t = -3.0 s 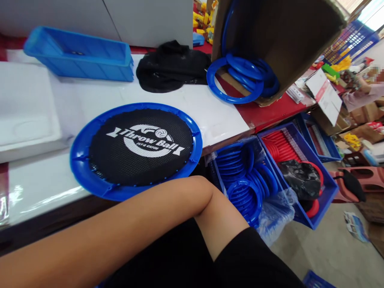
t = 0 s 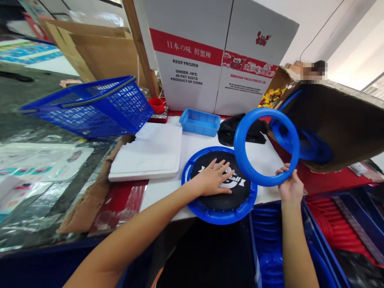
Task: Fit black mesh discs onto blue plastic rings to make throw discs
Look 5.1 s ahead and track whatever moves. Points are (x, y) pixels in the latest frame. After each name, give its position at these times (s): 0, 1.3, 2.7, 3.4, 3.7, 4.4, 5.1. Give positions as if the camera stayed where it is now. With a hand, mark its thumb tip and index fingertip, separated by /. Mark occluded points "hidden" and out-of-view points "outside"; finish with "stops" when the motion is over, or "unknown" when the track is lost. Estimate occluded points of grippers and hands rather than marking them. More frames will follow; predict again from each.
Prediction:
blue ring with black Throw Ball mesh: (220, 183) (220, 183) (215, 181) (239, 205) (243, 207) (244, 208) (240, 207)
blue plastic cover ring: (266, 147) (254, 162) (257, 156) (236, 190) (240, 191) stops
left hand: (232, 193)/(235, 173) (226, 186)/(232, 174) (245, 206)/(214, 178) (253, 235)/(230, 194) (260, 240)/(234, 193) stops
right hand: (295, 168)/(293, 166) (277, 177)/(285, 173) (297, 192)/(286, 173) (289, 219)/(277, 204) (293, 228)/(281, 210) (297, 230)/(286, 213) (297, 232)/(285, 216)

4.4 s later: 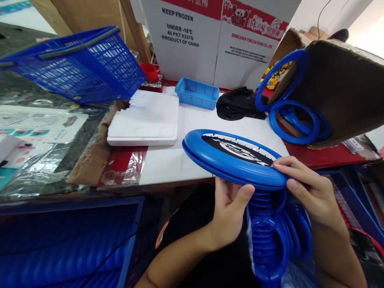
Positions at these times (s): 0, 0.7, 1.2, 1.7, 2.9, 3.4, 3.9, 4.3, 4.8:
blue ring with black Throw Ball mesh: (235, 158) (232, 157) (233, 156) (235, 157) (223, 168) (222, 168) (223, 169) stops
blue plastic cover ring: (236, 154) (236, 154) (236, 153) (237, 155) (223, 168) (222, 168) (223, 169) stops
left hand: (249, 182)/(231, 151) (247, 181)/(230, 149) (247, 181)/(234, 152) (239, 180)/(234, 158) (216, 199)/(212, 188) (215, 200)/(211, 185) (214, 202)/(209, 185) (216, 200)/(206, 186) (214, 192)/(205, 181)
right hand: (284, 181)/(275, 166) (284, 182)/(274, 167) (281, 182)/(272, 167) (277, 186)/(267, 172) (257, 187)/(254, 184) (255, 186)/(252, 182) (257, 181)/(255, 177) stops

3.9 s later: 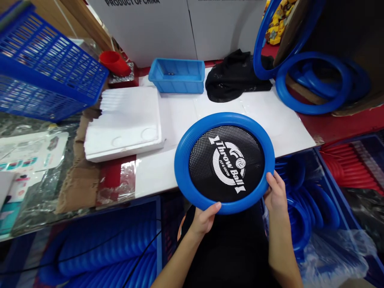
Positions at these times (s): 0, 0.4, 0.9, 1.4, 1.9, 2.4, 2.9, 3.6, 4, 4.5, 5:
blue ring with black Throw Ball mesh: (225, 163) (226, 164) (227, 165) (228, 165) (228, 164) (227, 162) (225, 161) (238, 200) (230, 214) (237, 215) (247, 209)
blue plastic cover ring: (225, 163) (226, 164) (227, 165) (228, 165) (228, 164) (227, 162) (225, 161) (237, 195) (229, 209) (237, 211) (247, 205)
left hand: (219, 202)/(213, 181) (220, 200)/(210, 184) (217, 193)/(206, 180) (216, 194)/(205, 180) (217, 195)/(206, 179) (215, 193)/(206, 179) (212, 192)/(202, 176) (207, 214)/(203, 217) (210, 219)/(216, 220) (232, 225)/(237, 205) (224, 223)/(227, 198)
right hand: (266, 172)/(264, 166) (266, 171)/(264, 165) (267, 173)/(266, 165) (263, 177)/(279, 162) (272, 174)/(265, 168) (269, 176)/(265, 172) (265, 178)/(263, 170) (271, 199)/(264, 176) (248, 222)/(245, 209) (249, 228)/(245, 210) (278, 212)/(275, 206)

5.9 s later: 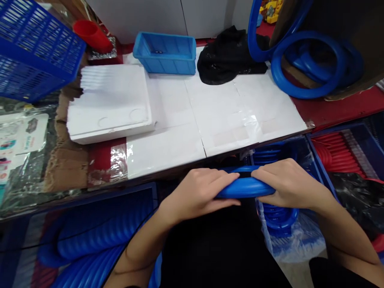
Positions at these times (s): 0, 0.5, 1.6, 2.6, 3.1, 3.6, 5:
blue ring with black Throw Ball mesh: (241, 187) (233, 184) (235, 189) (241, 185) (251, 194) (246, 191) (238, 184)
blue plastic cover ring: (241, 184) (233, 182) (235, 185) (241, 183) (251, 191) (246, 187) (238, 180)
left hand: (234, 203)/(237, 176) (206, 201)/(213, 177) (218, 199)/(226, 179) (209, 200)/(219, 175) (244, 207)/(253, 186) (229, 206)/(240, 178) (229, 191)/(232, 171)
right hand: (259, 187)/(259, 182) (263, 188)/(252, 175) (255, 200)/(249, 186) (270, 191)/(261, 177) (258, 206)/(253, 186) (261, 204)/(255, 186) (252, 189)/(253, 172)

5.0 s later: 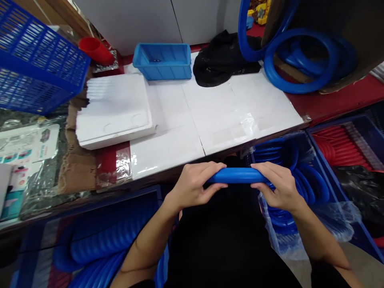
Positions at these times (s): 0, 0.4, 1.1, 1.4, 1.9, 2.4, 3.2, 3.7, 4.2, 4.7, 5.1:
blue ring with black Throw Ball mesh: (235, 178) (238, 190) (229, 183) (227, 179) (227, 182) (230, 189) (230, 194) (232, 182) (235, 182) (231, 179) (232, 180)
blue plastic cover ring: (235, 174) (237, 186) (229, 179) (227, 174) (227, 178) (230, 185) (230, 191) (232, 178) (235, 178) (231, 175) (232, 176)
left hand: (227, 185)/(229, 166) (192, 206)/(198, 177) (215, 194)/(217, 174) (198, 191)/(200, 172) (217, 191)/(218, 172) (214, 202)/(221, 176) (203, 220)/(213, 187) (225, 191)/(229, 174) (223, 197)/(230, 169) (219, 187)/(225, 167) (213, 194)/(221, 164)
right hand: (250, 182)/(248, 166) (273, 196)/(269, 170) (244, 188)/(243, 165) (256, 183)/(254, 163) (240, 188)/(239, 168) (248, 195)/(244, 174) (255, 206)/(251, 179) (241, 189)/(241, 171) (247, 190)/(244, 169) (242, 184)/(241, 161) (249, 188)/(247, 166)

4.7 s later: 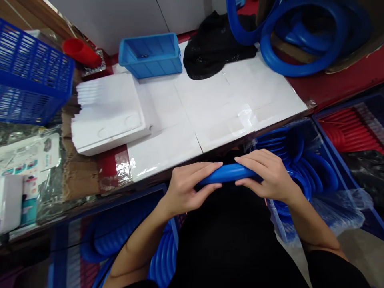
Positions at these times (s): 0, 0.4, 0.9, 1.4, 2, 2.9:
blue ring with black Throw Ball mesh: (228, 176) (228, 177) (227, 171) (228, 160) (236, 168) (218, 92)
blue plastic cover ring: (228, 172) (228, 173) (226, 164) (229, 151) (236, 159) (218, 92)
left hand: (217, 185)/(220, 165) (210, 193)/(215, 162) (212, 175)/(210, 152) (190, 169)/(192, 140) (177, 150)/(187, 137) (187, 115)/(194, 114)
right hand: (240, 181)/(238, 157) (248, 184)/(244, 162) (245, 167)/(243, 147) (270, 155)/(270, 138) (278, 154)/(296, 129) (259, 76)/(246, 69)

